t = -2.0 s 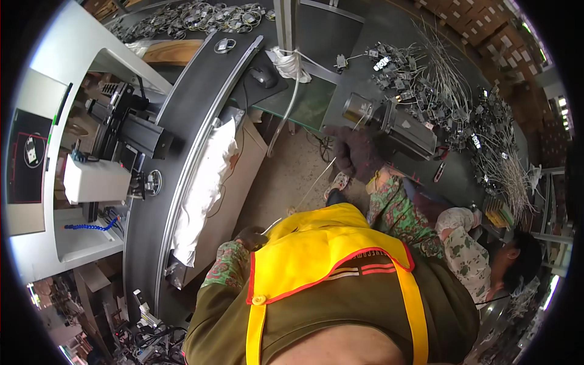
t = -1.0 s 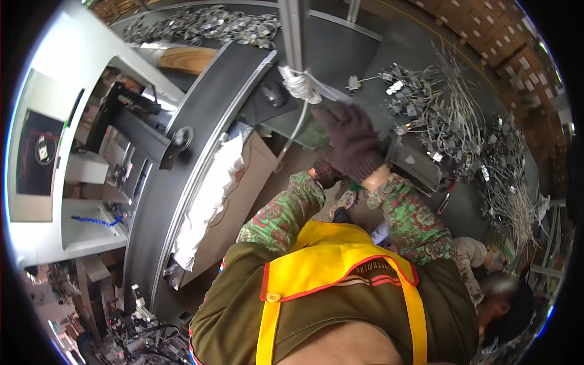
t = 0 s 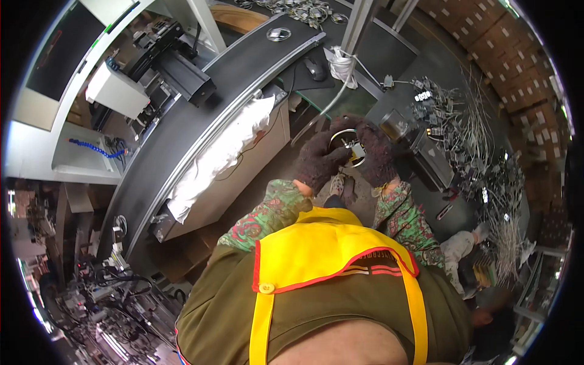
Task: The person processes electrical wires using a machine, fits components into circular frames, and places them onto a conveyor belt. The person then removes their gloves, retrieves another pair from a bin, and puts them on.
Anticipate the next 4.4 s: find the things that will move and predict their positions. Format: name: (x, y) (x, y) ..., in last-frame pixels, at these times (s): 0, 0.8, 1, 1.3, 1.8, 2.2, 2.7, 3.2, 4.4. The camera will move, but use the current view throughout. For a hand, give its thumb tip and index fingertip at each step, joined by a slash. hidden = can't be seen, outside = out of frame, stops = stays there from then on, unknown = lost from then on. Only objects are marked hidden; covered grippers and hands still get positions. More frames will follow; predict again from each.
metal component with wire: (349, 149) (184, 140) (164, 149) (229, 80) stops
metal component with wire: (389, 82) (389, 82) (389, 82) (389, 82) (411, 90) (339, 127) (316, 185) (337, 178) (350, 156)
left hand: (343, 149)/(342, 132) (197, 150)/(193, 146) (169, 150)/(163, 155) (284, 112)/(284, 102) (387, 99)/(383, 95) (332, 146)/(333, 145) (257, 224)/(261, 220) (317, 196)/(313, 193) (346, 160)/(352, 149)
right hand: (349, 140)/(345, 122) (314, 143)/(310, 113) (335, 138)/(331, 113) (405, 113)/(404, 98) (406, 117)/(403, 103) (352, 124)/(343, 125) (375, 129)/(367, 129) (371, 145)/(362, 149) (342, 166)/(340, 141)

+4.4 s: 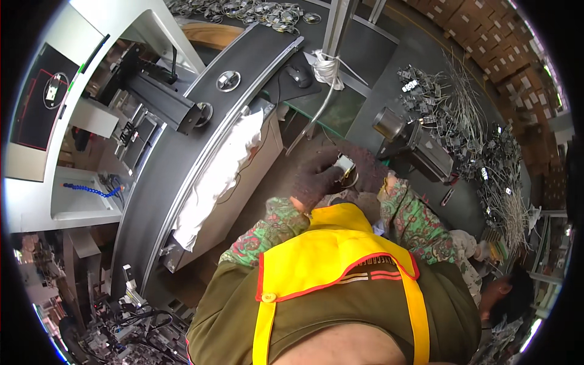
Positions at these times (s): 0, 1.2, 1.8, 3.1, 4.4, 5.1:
metal component with wire: (345, 170) (229, 196) (165, 172) (189, 139) (189, 139) hidden
metal component with wire: hidden hidden hidden (328, 147) (364, 154) (341, 138)
left hand: (341, 170)/(345, 157) (255, 178)/(251, 158) (162, 176)/(148, 173) (328, 160)/(321, 151) (360, 164)/(355, 155) (352, 186)/(357, 170)
right hand: (338, 175)/(331, 150) (259, 189)/(239, 169) (384, 101)/(381, 80) (348, 140)/(342, 142) (363, 153)/(362, 146) (335, 137)/(327, 109)

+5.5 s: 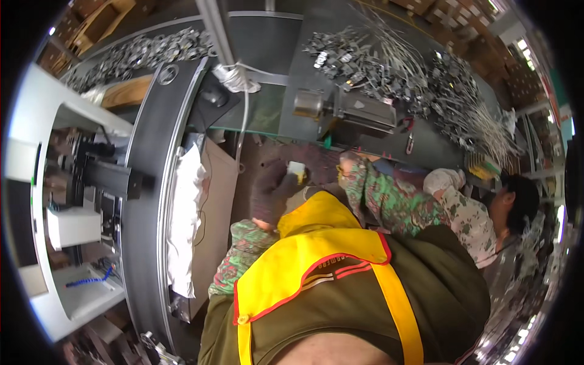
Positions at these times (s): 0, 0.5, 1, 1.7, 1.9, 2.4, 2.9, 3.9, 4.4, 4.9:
metal component with wire: (296, 171) (255, 153) (239, 163) (218, 176) (231, 156) (215, 211) (146, 284) (139, 227) (139, 227) hidden
left hand: (294, 176)/(293, 166) (258, 164)/(250, 153) (216, 186)/(209, 184) (219, 180)/(208, 168) (225, 187)/(217, 182) (208, 212)/(203, 196) (143, 286)/(142, 293) (241, 95)/(285, 80) (373, 191)/(403, 212) (438, 327)/(434, 337)
right hand: (284, 163)/(270, 144) (252, 150)/(239, 138) (213, 193)/(203, 192) (228, 165)/(224, 169) (235, 162)/(228, 153) (214, 206)/(196, 196) (239, 179)/(233, 173) (369, 85)/(329, 75) (396, 200)/(387, 199) (427, 324)/(427, 320)

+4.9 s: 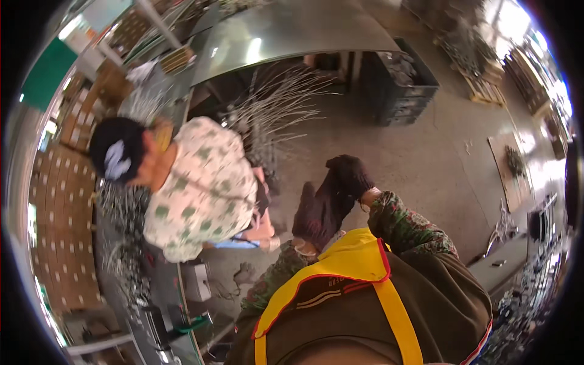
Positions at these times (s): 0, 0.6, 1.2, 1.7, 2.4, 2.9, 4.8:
dark knit glove: hidden (406, 128) (396, 62) (413, 64) (400, 45) (385, 44) (364, 48)
dark knit glove: hidden hidden hidden (419, 99) (395, 77) (395, 77) hidden
dark glove with yellow cuff: hidden hidden hidden hidden hidden (396, 59) (379, 53)
left hand: (308, 188)/(334, 175) (394, 110)/(399, 117) (396, 59)/(395, 58) (413, 61)/(411, 60) (398, 47)/(397, 40) (380, 44)/(382, 38) (362, 51)/(354, 49)
right hand: (333, 167)/(327, 165) (428, 111)/(423, 110) (398, 58)/(395, 53) (417, 50)/(412, 50) (423, 67)/(421, 70) (398, 60)/(399, 59) (359, 45)/(359, 46)

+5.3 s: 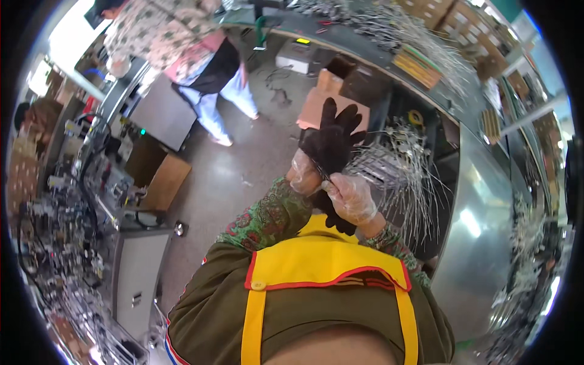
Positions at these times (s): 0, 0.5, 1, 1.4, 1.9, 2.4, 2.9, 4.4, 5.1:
dark knit glove: (330, 139) (255, 78) (235, 73) hidden hidden hidden hidden hidden hidden
dark glove with yellow cuff: (336, 217) (266, 121) (235, 97) (236, 69) (233, 58) (242, 78) (215, 25) hidden hidden
left hand: (350, 138)/(352, 112) (255, 90)/(264, 80) (249, 74)/(257, 68) (222, 52)/(224, 49) (235, 69)/(238, 66) (249, 75)/(249, 75) (242, 49)/(239, 38) (239, 51)/(246, 53) (213, 85)/(215, 86)
right hand: (326, 185)/(332, 186) (251, 106)/(250, 100) (215, 94)/(224, 92) (238, 47)/(239, 46) (236, 68)/(224, 56) (255, 90)/(255, 87) (218, 11)/(203, 6) (205, 30)/(204, 15) (227, 36)/(227, 39)

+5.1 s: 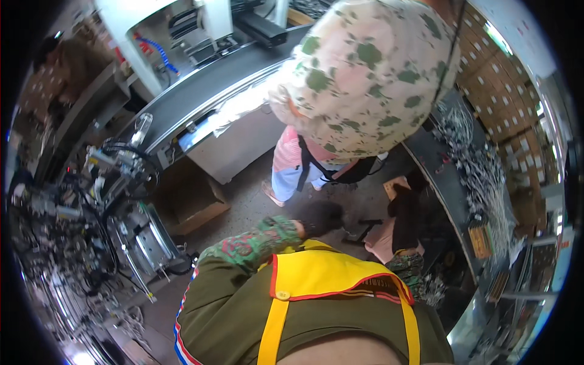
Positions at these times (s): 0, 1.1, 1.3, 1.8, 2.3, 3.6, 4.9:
left hand: (337, 224)/(335, 218) (341, 256)/(342, 251) (334, 263)/(335, 256) (309, 249)/(305, 241) (275, 228)/(270, 214) (338, 103)/(339, 99) (401, 60)/(397, 61)
right hand: (397, 195)/(390, 189) (385, 244)/(385, 236) (374, 249)/(373, 240) (349, 263)/(349, 255) (305, 251)/(305, 242) (349, 121)/(351, 113) (402, 68)/(400, 62)

